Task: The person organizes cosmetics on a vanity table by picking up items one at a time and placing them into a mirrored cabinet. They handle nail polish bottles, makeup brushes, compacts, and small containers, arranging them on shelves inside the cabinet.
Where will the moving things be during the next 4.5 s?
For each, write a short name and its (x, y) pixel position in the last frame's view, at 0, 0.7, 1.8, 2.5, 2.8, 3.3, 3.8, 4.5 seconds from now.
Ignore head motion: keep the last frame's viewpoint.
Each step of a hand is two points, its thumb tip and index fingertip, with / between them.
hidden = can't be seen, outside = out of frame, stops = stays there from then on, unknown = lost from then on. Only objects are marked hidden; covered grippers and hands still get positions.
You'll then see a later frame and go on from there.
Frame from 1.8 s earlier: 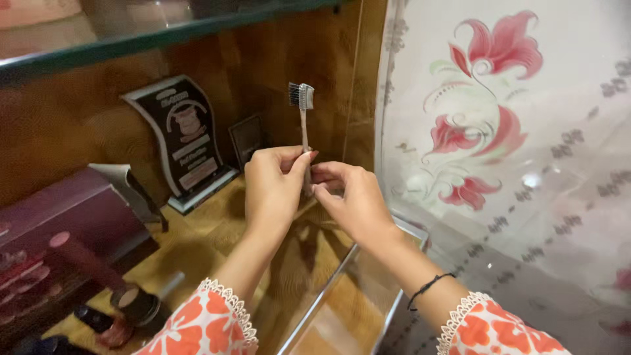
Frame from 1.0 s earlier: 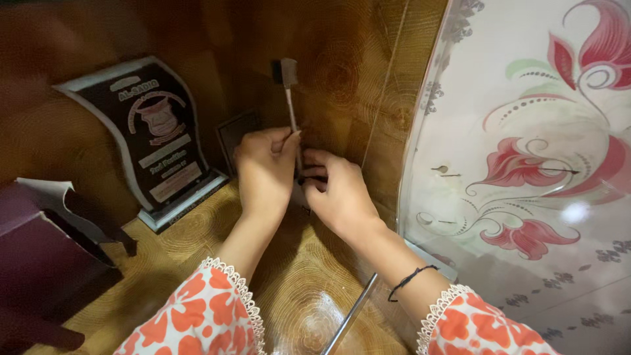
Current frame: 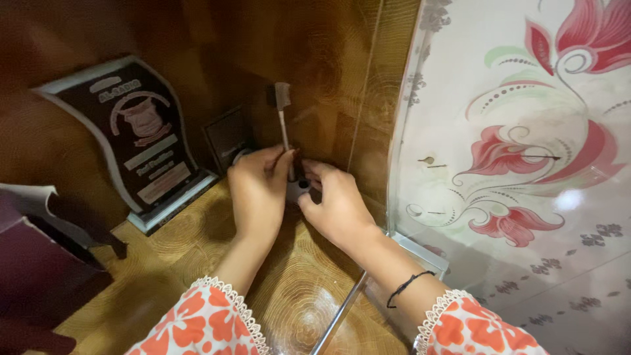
eyebrow comb brush: (284, 131) (282, 157) stops
left hand: (291, 152)/(290, 154) (282, 184)/(268, 166) outside unknown
right hand: (305, 195)/(304, 165) (300, 220)/(310, 178) outside unknown

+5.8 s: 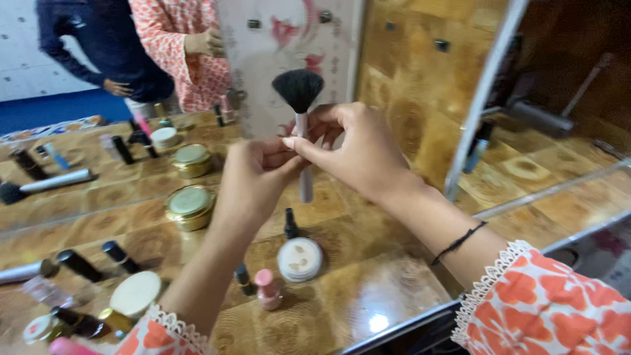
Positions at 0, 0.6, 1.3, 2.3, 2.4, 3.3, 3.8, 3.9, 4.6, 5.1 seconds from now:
silver-handled fan brush: (303, 136) (590, 146) (629, 87) (551, 71) stops
left hand: (308, 157)/(311, 152) (563, 167)/(561, 162) (614, 103)/(611, 101) (553, 79)/(552, 76) (548, 83)/(546, 80) (568, 108)/(551, 81) (584, 101)/(561, 69) (595, 102)/(571, 67) (593, 179)/(569, 134) (577, 258)/(544, 198)
right hand: (292, 145)/(301, 138) (573, 148)/(575, 143) (628, 95)/(629, 86) (615, 105)/(609, 96) (613, 107)/(608, 97) (604, 93)/(612, 71) (607, 97)/outside (616, 99)/outside (606, 184)/outside (570, 262)/(608, 206)

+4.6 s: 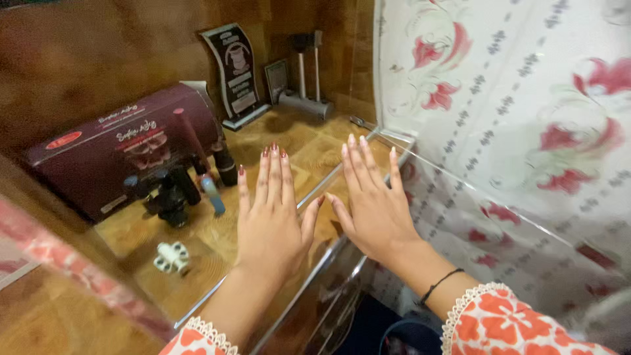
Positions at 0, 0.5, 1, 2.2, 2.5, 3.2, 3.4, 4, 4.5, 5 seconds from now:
left hand: (317, 198)/(281, 154) outside/(206, 300) unknown
right hand: (331, 197)/(346, 146) outside/(284, 275) outside unknown

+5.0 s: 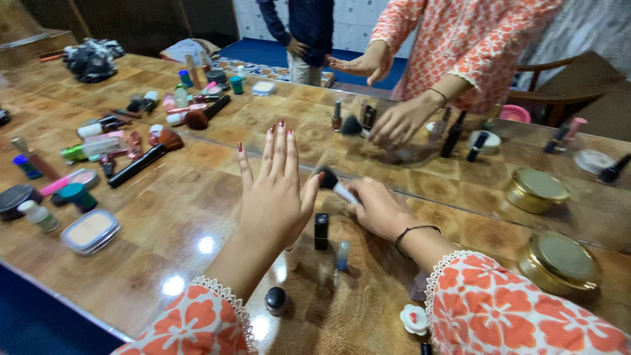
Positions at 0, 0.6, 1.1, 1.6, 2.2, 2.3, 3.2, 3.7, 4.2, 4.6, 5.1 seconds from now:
thick silver-handled powder brush: (351, 196) (406, 177) (587, 230) outside hidden hidden hidden hidden outside outside outside
left hand: (318, 175)/(287, 129) (372, 181)/(369, 180) (526, 218)/(533, 209) outside unknown
right hand: (351, 202)/(345, 190) (409, 186)/(404, 171) (592, 241)/(578, 221) outside unknown

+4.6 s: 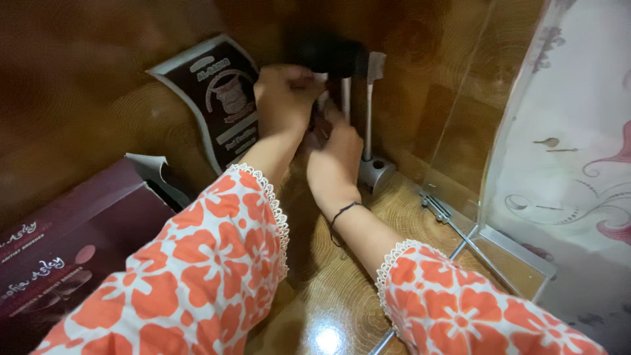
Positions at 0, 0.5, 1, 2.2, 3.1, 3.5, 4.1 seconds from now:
thick silver-handled powder brush: (321, 94) (284, 125) stops
left hand: (318, 83)/(308, 78) (289, 146)/(265, 136) (277, 243)/(213, 182) outside unknown
right hand: (310, 133)/(317, 96) (301, 161)/(303, 133) (284, 258)/(293, 189) outside unknown

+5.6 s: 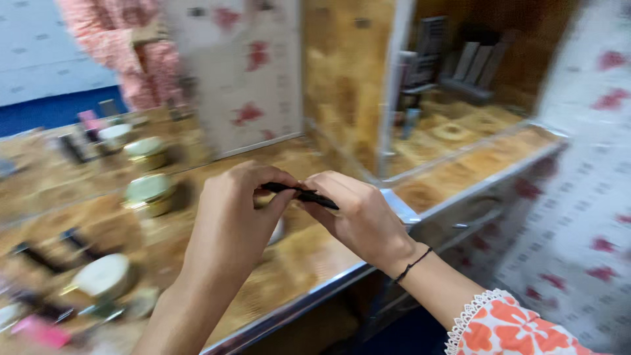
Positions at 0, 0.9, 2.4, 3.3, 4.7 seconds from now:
slim black makeup pen: (301, 194) (467, 84) (401, 73) (390, 92) (398, 82)
left hand: (291, 192)/(291, 177) (467, 84)/(468, 70) (396, 66)/(399, 61) (403, 61)/(392, 50) (469, 142)/(452, 106)
right hand: (301, 208)/(304, 186) (454, 115)/(459, 101) (394, 99)/(393, 97) (393, 115)/(387, 105) (483, 133)/(514, 105)

